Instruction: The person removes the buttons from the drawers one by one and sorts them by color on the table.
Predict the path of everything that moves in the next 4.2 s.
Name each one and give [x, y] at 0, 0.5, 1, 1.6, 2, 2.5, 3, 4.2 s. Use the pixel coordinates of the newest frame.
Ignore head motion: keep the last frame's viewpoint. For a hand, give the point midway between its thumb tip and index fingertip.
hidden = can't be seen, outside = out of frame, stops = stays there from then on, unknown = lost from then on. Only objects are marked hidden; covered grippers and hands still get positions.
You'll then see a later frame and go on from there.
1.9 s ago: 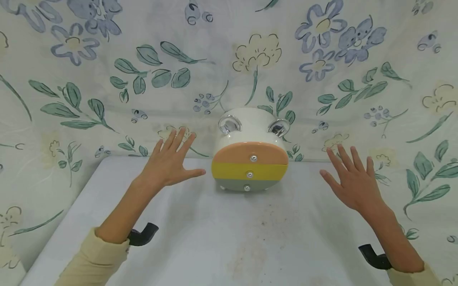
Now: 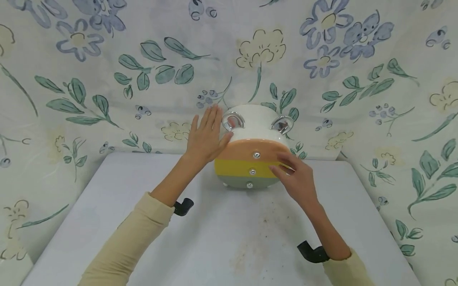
orange drawer: [253, 151] [253, 151] [253, 150] [254, 153] [254, 161] [256, 169] [257, 175] [257, 181]
right hand: [262, 160] [247, 158] [244, 156] [246, 158] [246, 166] [247, 178] [249, 187] [249, 196]

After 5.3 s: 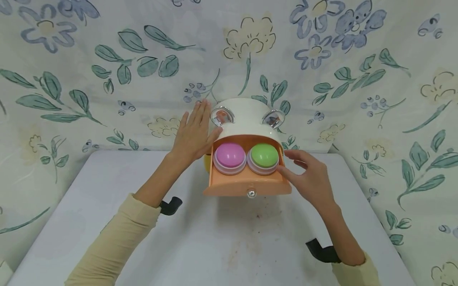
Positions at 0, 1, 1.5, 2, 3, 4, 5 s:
green button: [263, 157] [263, 157] [265, 156] [280, 152] [304, 159] [298, 174] [300, 171]
right hand: [268, 160] [254, 158] [256, 156] [272, 150] [294, 158] [288, 172] [289, 157]

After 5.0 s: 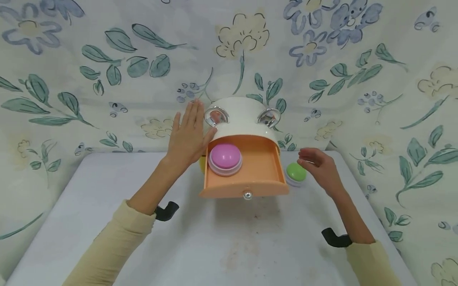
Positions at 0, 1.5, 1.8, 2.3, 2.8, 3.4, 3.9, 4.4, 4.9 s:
pink button: [225, 159] [224, 158] [225, 159] [243, 156] [279, 154] [311, 159] [322, 165] [324, 172] [320, 174]
right hand: [286, 156] [211, 156] [211, 156] [232, 154] [270, 152] [299, 155] [310, 162] [312, 168] [309, 171]

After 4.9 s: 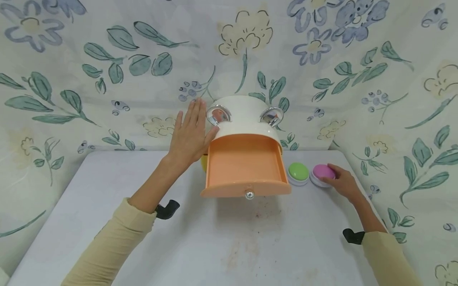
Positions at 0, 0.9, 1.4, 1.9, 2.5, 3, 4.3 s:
orange drawer: [245, 173] [245, 173] [245, 173] [245, 173] [245, 173] [244, 173] [242, 148]
right hand: [311, 170] [309, 166] [298, 163] [274, 185] [239, 198] [236, 195] [232, 154]

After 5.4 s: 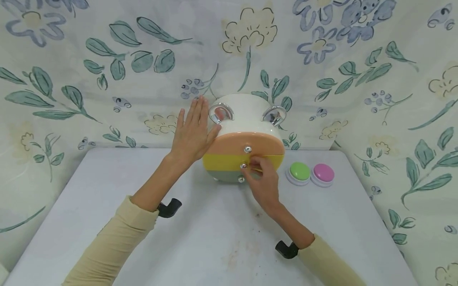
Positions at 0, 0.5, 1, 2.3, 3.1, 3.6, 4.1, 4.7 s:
yellow drawer: [239, 163] [239, 163] [242, 168] [246, 192] [247, 197] stops
right hand: [233, 164] [230, 167] [231, 173] [235, 210] [235, 220] [236, 221] [241, 203] [219, 185]

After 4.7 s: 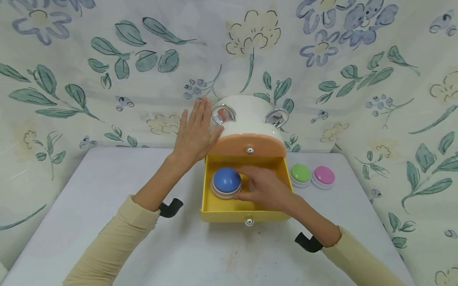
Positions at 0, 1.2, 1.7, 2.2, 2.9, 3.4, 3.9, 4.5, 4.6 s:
blue button: [226, 182] [230, 179] [250, 175] [292, 173] [327, 172] [349, 171] [351, 177] stops
right hand: [221, 186] [219, 179] [240, 174] [283, 173] [317, 172] [338, 169] [341, 174] stops

